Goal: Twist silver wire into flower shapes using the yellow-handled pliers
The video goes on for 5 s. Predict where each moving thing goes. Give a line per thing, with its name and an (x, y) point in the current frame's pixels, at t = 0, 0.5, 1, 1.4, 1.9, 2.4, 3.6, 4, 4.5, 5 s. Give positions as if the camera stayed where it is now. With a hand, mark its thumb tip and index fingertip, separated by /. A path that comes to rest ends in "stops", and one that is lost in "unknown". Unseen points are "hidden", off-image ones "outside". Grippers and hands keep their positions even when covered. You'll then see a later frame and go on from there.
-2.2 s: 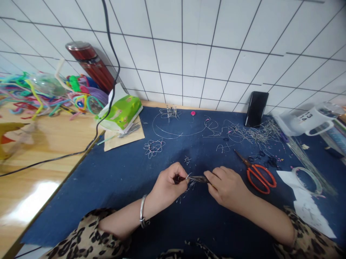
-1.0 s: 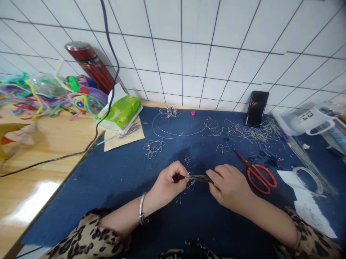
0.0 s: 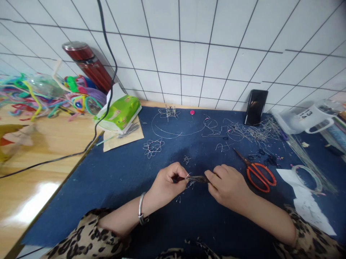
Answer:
left hand: (187, 180)/(184, 180) (188, 179)/(185, 178) (188, 179)/(185, 180) (188, 178)/(185, 178) (189, 177)/(185, 177) (188, 177)/(185, 178) (188, 175)/(188, 175) stops

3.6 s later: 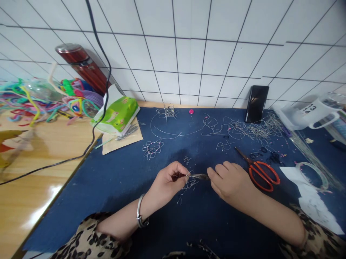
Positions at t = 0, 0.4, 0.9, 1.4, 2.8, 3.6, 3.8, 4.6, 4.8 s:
right hand: (214, 177)/(209, 172) (213, 180)/(210, 179) (213, 180)/(210, 177) (213, 180)/(210, 174) (213, 178)/(209, 170) (211, 178)/(208, 170) stops

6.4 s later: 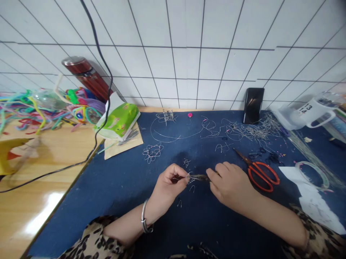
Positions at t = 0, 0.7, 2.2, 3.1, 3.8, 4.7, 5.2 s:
left hand: (189, 179)/(185, 178) (190, 179)/(186, 178) (189, 178)/(186, 179) (189, 178)/(187, 177) (185, 170)/(187, 174) stops
right hand: (212, 180)/(209, 173) (212, 181)/(208, 173) (213, 180)/(211, 177) (212, 178)/(210, 176) (211, 176)/(207, 171) (210, 175)/(205, 167) (211, 177)/(206, 168)

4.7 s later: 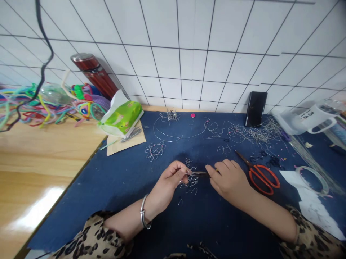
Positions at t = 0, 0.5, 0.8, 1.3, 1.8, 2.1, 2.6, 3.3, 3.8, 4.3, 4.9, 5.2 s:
silver wire flower: (190, 179) (190, 180) (190, 179) (188, 182) (188, 185) (176, 172) (171, 167) (168, 171) (161, 189) (132, 164) (129, 163) (129, 163)
left hand: (186, 167)/(189, 173) (187, 168)/(188, 173) (187, 170)/(188, 174) (187, 170)/(187, 176) (187, 171)/(188, 176) (176, 160)/(176, 162) (172, 155)/(173, 158) (172, 156)/(173, 158) (162, 175)/(164, 175) (131, 153)/(135, 155) (124, 140)/(129, 139) (133, 143)/(138, 143)

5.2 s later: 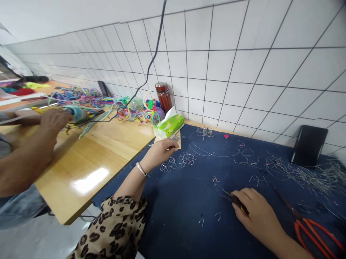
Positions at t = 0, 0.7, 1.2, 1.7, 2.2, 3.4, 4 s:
silver wire flower: (188, 160) (188, 160) (188, 160) (188, 160) (188, 160) (192, 157) (205, 165)
left hand: (176, 148)/(179, 149) (194, 165)/(196, 164) (193, 163)/(196, 162) (205, 179)/(215, 184) (202, 177)/(212, 183) (190, 163)/(191, 162) (197, 170)/(201, 171)

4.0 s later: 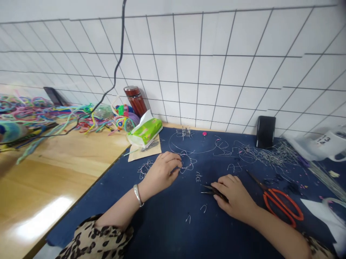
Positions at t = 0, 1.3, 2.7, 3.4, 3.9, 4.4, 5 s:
silver wire flower: (185, 162) (210, 196) (209, 209) (208, 207) (208, 206) (208, 206) (206, 207)
left hand: (178, 168)/(182, 168) (200, 199)/(204, 199) (206, 206)/(206, 203) (205, 202)/(203, 199) (204, 200)/(203, 197) (203, 195)/(203, 196) (202, 191)/(205, 199)
right hand: (219, 196)/(212, 187) (222, 196)/(218, 205) (221, 198)/(219, 208) (220, 196)/(213, 209) (223, 201)/(216, 209) (219, 203)/(216, 209) (215, 209)/(212, 211)

